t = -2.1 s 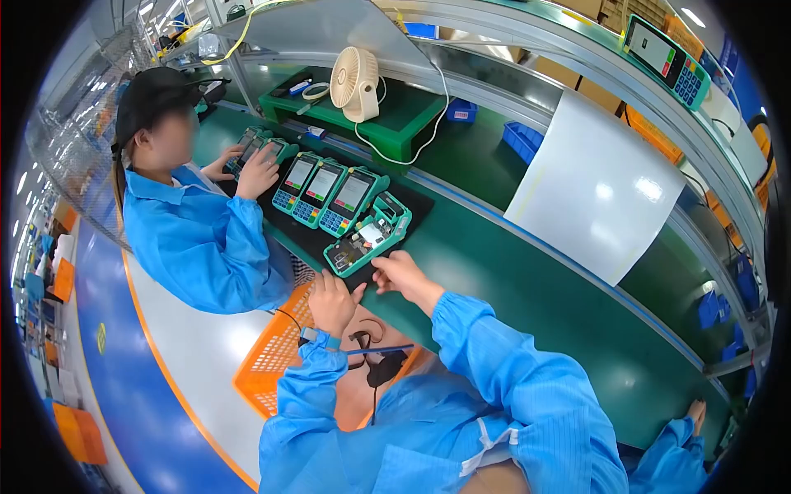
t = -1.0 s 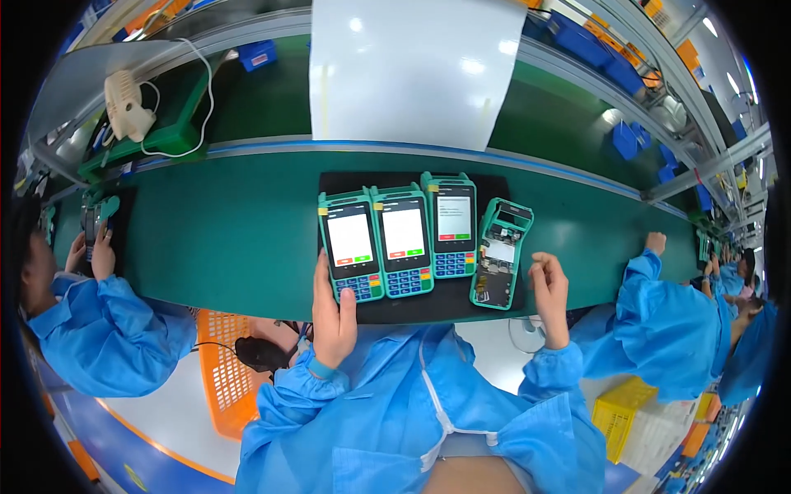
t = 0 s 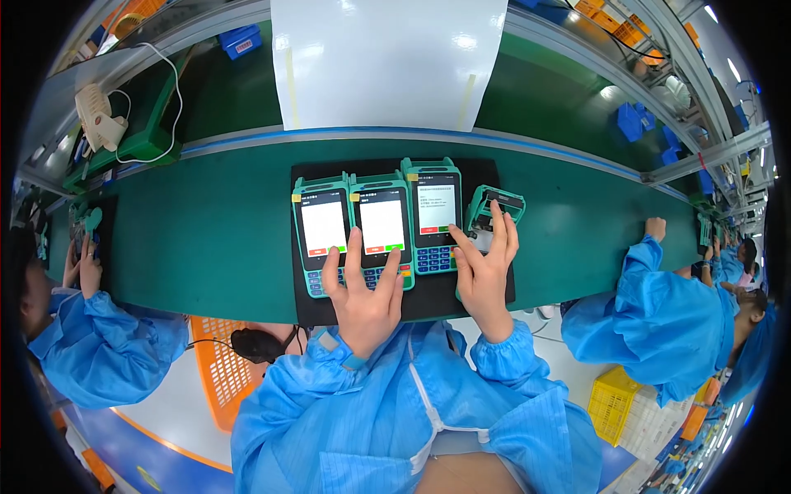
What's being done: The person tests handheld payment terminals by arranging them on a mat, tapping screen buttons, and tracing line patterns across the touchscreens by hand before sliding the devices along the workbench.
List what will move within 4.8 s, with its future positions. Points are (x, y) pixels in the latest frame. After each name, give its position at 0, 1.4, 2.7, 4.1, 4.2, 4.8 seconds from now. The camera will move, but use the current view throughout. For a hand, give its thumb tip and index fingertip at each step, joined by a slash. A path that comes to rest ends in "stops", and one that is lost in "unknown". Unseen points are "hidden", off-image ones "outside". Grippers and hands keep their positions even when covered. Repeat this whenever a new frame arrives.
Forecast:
green payment terminal: (435, 217) (440, 237) stops
left hand: (391, 278)/(394, 258) (359, 293)/(362, 271) (336, 280)/(337, 261) (365, 283)/(370, 259) (365, 284)/(370, 259) (403, 277)/(409, 254)
right hand: (460, 250)/(452, 232) (457, 219)/(453, 185) (438, 280)/(426, 263) (467, 275)/(457, 255) (466, 275)/(457, 255) (432, 270)/(422, 247)

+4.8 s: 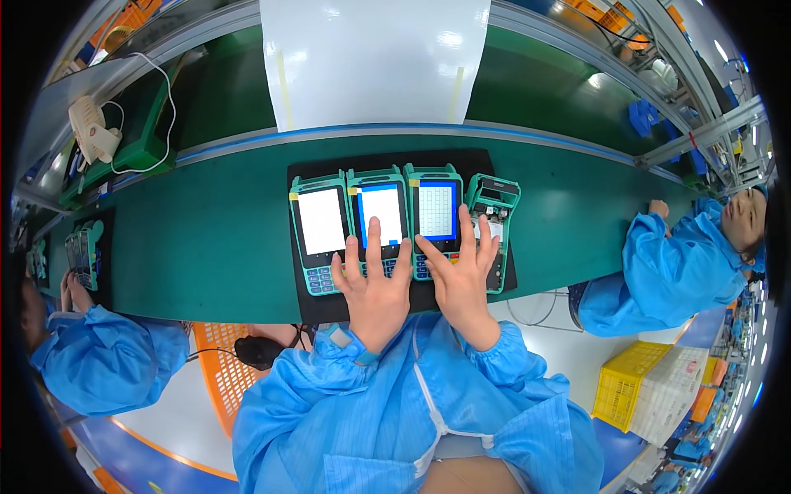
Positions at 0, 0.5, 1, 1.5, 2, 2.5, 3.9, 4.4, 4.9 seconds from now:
left hand: (401, 271)/(406, 248) (397, 228)/(396, 203) (387, 247)/(387, 221) (387, 276)/(389, 253) (376, 246)/(378, 223) (373, 238)/(376, 215) (350, 250)/(354, 225) (267, 267)/(263, 245) (281, 261)/(275, 247)
right hand: (430, 263)/(418, 241) (434, 222)/(422, 202) (442, 224)/(428, 207) unknown

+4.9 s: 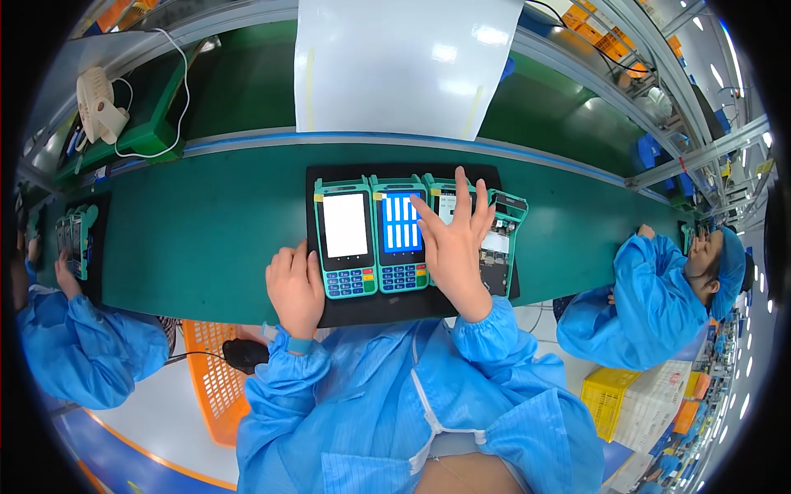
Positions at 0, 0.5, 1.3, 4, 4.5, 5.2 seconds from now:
right hand: (424, 227)/(413, 209) (394, 221)/(377, 201) (362, 226)/(348, 210) (361, 253)/(345, 235) (360, 251)/(344, 233) (245, 290)/(230, 255)

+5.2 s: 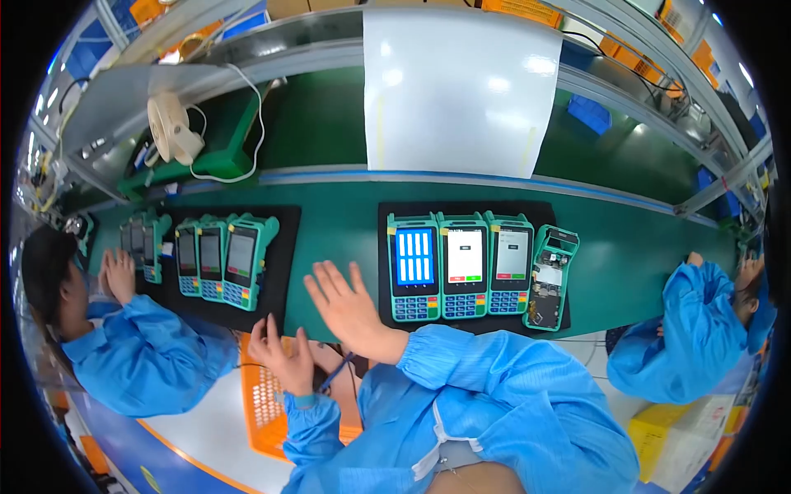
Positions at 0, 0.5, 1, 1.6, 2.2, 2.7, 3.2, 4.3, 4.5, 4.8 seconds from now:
black mat: (473, 268) (550, 250) (633, 249) (675, 251) stops
green payment terminal: (414, 267) (531, 237) (633, 242) (675, 248) stops
green payment terminal: (463, 266) (566, 244) (654, 245) (683, 247) stops
green payment terminal: (510, 263) (601, 250) (670, 245) (689, 247) stops
open green terminal housing: (551, 277) (627, 269) (689, 258) (676, 252) (676, 252) (676, 252) (676, 252) hidden hidden hidden
black mat: (230, 266) (242, 268) (373, 287) (482, 284) (478, 279) stops
green payment terminal: (189, 258) (199, 261) (296, 296) (449, 276) (444, 270) stops
green payment terminal: (211, 258) (226, 261) (344, 285) (493, 276) stops
green payment terminal: (243, 261) (258, 261) (403, 271) (550, 279) (538, 271) stops
left hand: (298, 332)/(272, 317) (269, 333)/(266, 317) (421, 334)/(423, 321) (553, 359)/(557, 347) (454, 302)/(449, 279) (485, 309)/(491, 294) (484, 303)/(487, 289) (454, 305)/(459, 293) (454, 302)/(458, 289) (484, 297)/(491, 282)
right hand: (324, 306)/(313, 276) (467, 248)/(462, 223) (583, 250)/(582, 230) (579, 271)/(565, 257) (551, 273)/(554, 243) (546, 281)/(552, 244) (547, 276)/(553, 246) (550, 276)/(552, 250) (553, 276)/(555, 251) (556, 291)/(550, 279)

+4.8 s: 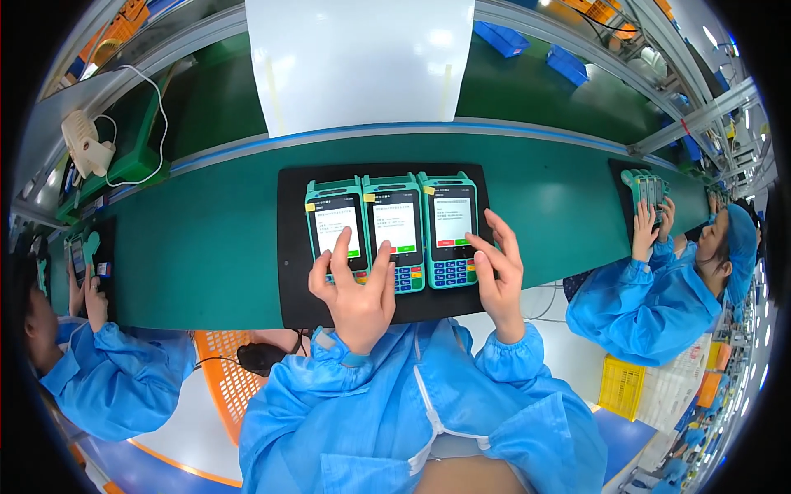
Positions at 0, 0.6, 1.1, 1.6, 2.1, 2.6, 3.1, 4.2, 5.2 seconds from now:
left hand: (382, 269)/(386, 250) (369, 281)/(372, 265) (344, 284)/(344, 268) (375, 253)/(377, 234) (384, 223)/(384, 202) (375, 270)/(381, 249) (379, 281)/(386, 261) (400, 274)/(403, 257) (386, 233)/(392, 213)
right hand: (478, 254)/(467, 239) (459, 264)/(450, 249) (416, 273)/(405, 257) (456, 227)/(444, 207) (476, 212)/(466, 195) (476, 259)/(466, 241) (475, 264)/(464, 248) (460, 262)/(446, 245) (468, 221)/(453, 206)

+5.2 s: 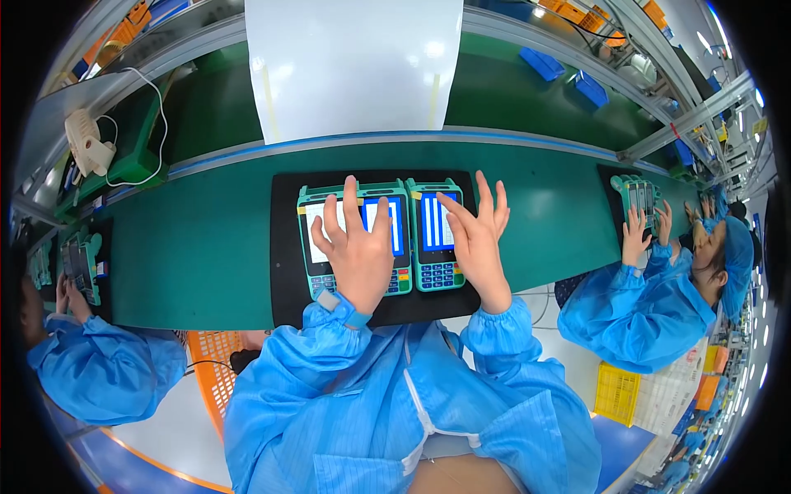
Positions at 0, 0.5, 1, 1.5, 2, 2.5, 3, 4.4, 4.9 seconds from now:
black mat: (376, 247) (376, 247) (376, 247) (376, 247) (376, 247) (376, 247) (372, 245) hidden (346, 246)
green payment terminal: (436, 235) (436, 235) (436, 235) (436, 235) (436, 235) (436, 235) (438, 226) hidden (414, 232)
left hand: (373, 231)/(379, 212) (374, 251)/(377, 233) (369, 254)/(374, 236) (390, 250)/(395, 232) (359, 244)/(364, 227) (267, 259)/(258, 245) (282, 269)/(269, 252) unknown
right hand: (453, 219)/(438, 205) (460, 239)/(447, 224) (460, 246)/(446, 231) (452, 240)/(439, 222) (469, 241)/(458, 225) (452, 228)/(440, 211) (396, 221)/(385, 205) (350, 264)/(336, 247) (335, 280)/(314, 265)

